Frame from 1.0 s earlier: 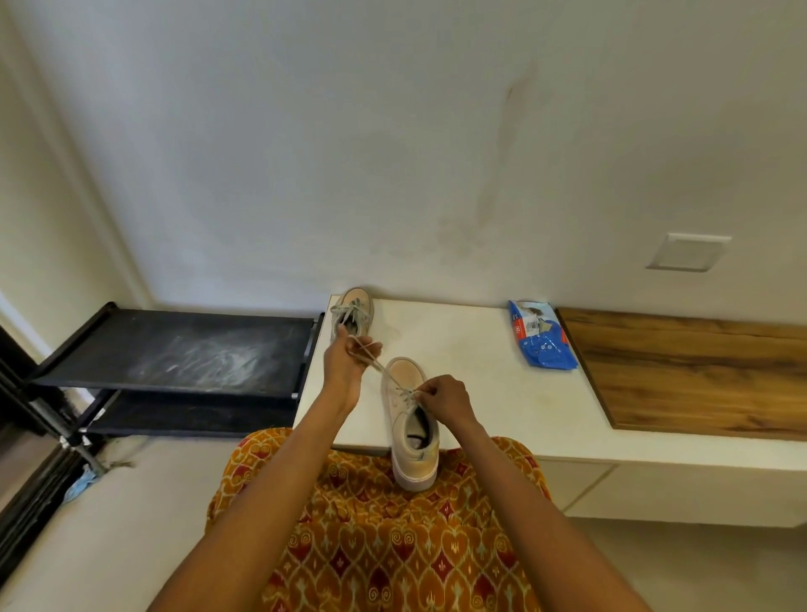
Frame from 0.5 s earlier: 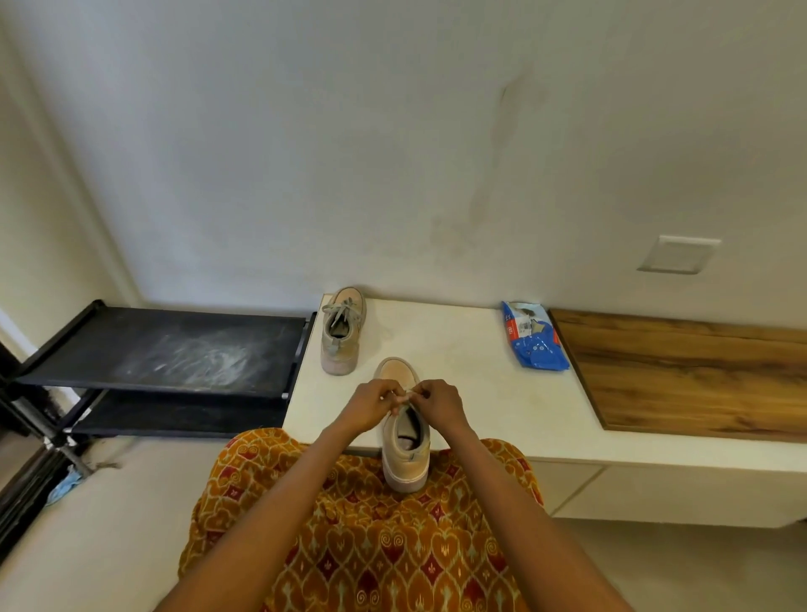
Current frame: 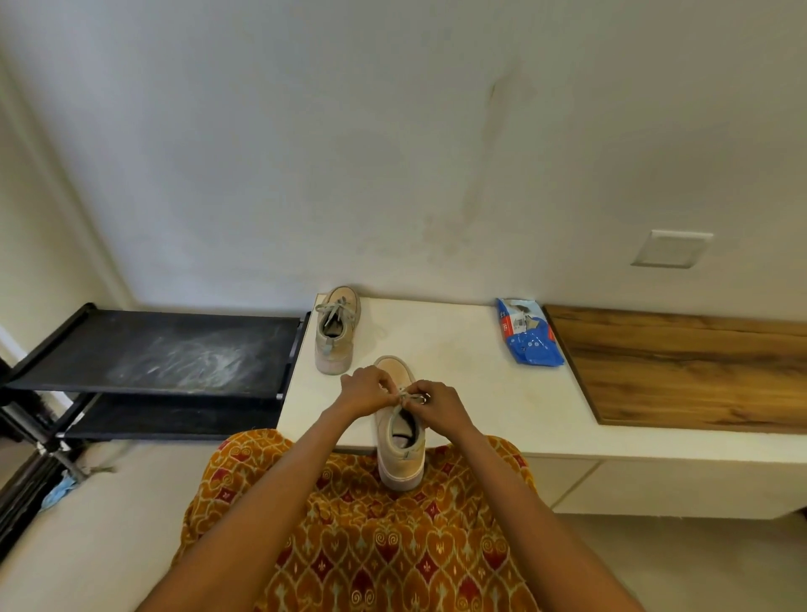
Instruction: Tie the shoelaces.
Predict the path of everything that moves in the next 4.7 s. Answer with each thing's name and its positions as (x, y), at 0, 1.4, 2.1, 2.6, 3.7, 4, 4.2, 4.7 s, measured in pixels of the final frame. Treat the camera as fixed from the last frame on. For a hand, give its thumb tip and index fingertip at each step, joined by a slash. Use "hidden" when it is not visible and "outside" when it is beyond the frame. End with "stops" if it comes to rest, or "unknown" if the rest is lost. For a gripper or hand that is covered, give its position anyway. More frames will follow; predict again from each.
left hand: (401, 398)/(394, 398) (389, 390)/(393, 371) (389, 386)/(385, 369) (395, 390)/(397, 388) (389, 391)/(387, 403) (388, 392)/(388, 400) (395, 382)/(397, 386) (389, 386)/(384, 399)
right hand: (403, 399)/(404, 397) (404, 395)/(407, 396) (404, 395)/(407, 395) (422, 379)/(428, 378) (414, 393)/(427, 411) (415, 387)/(424, 409) (395, 375)/(403, 403) (412, 393)/(425, 409)

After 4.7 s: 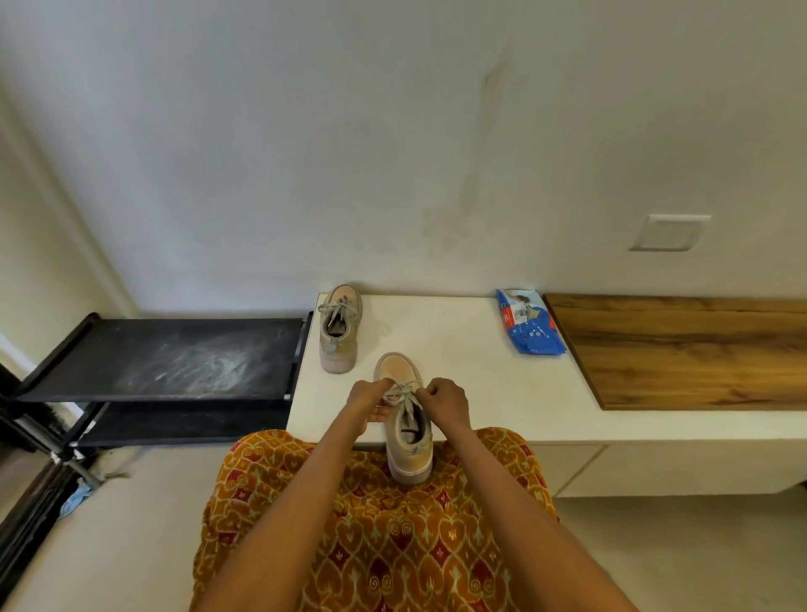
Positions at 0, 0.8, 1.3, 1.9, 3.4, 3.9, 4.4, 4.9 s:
beige lace-up sneaker: (406, 418) (407, 419) (407, 418) (407, 418) (401, 386) (387, 325) (379, 323) (289, 320)
beige lace-up sneaker: (339, 329) (339, 329) (339, 329) (339, 329) (339, 329) (339, 329) (339, 325) (248, 332)
left hand: (395, 383)/(390, 395) (393, 397)/(391, 403) (391, 379)/(399, 393) (395, 395)/(398, 401) (361, 367)/(372, 376) (372, 344)/(377, 330) (340, 349)/(336, 341) (242, 359)/(241, 355)
right hand: (417, 389)/(431, 404) (418, 389)/(426, 403) (416, 375)/(419, 393) (421, 383)/(424, 401) (423, 378)/(427, 379) (400, 327)/(394, 332) (372, 354)/(383, 329) (281, 341)/(290, 330)

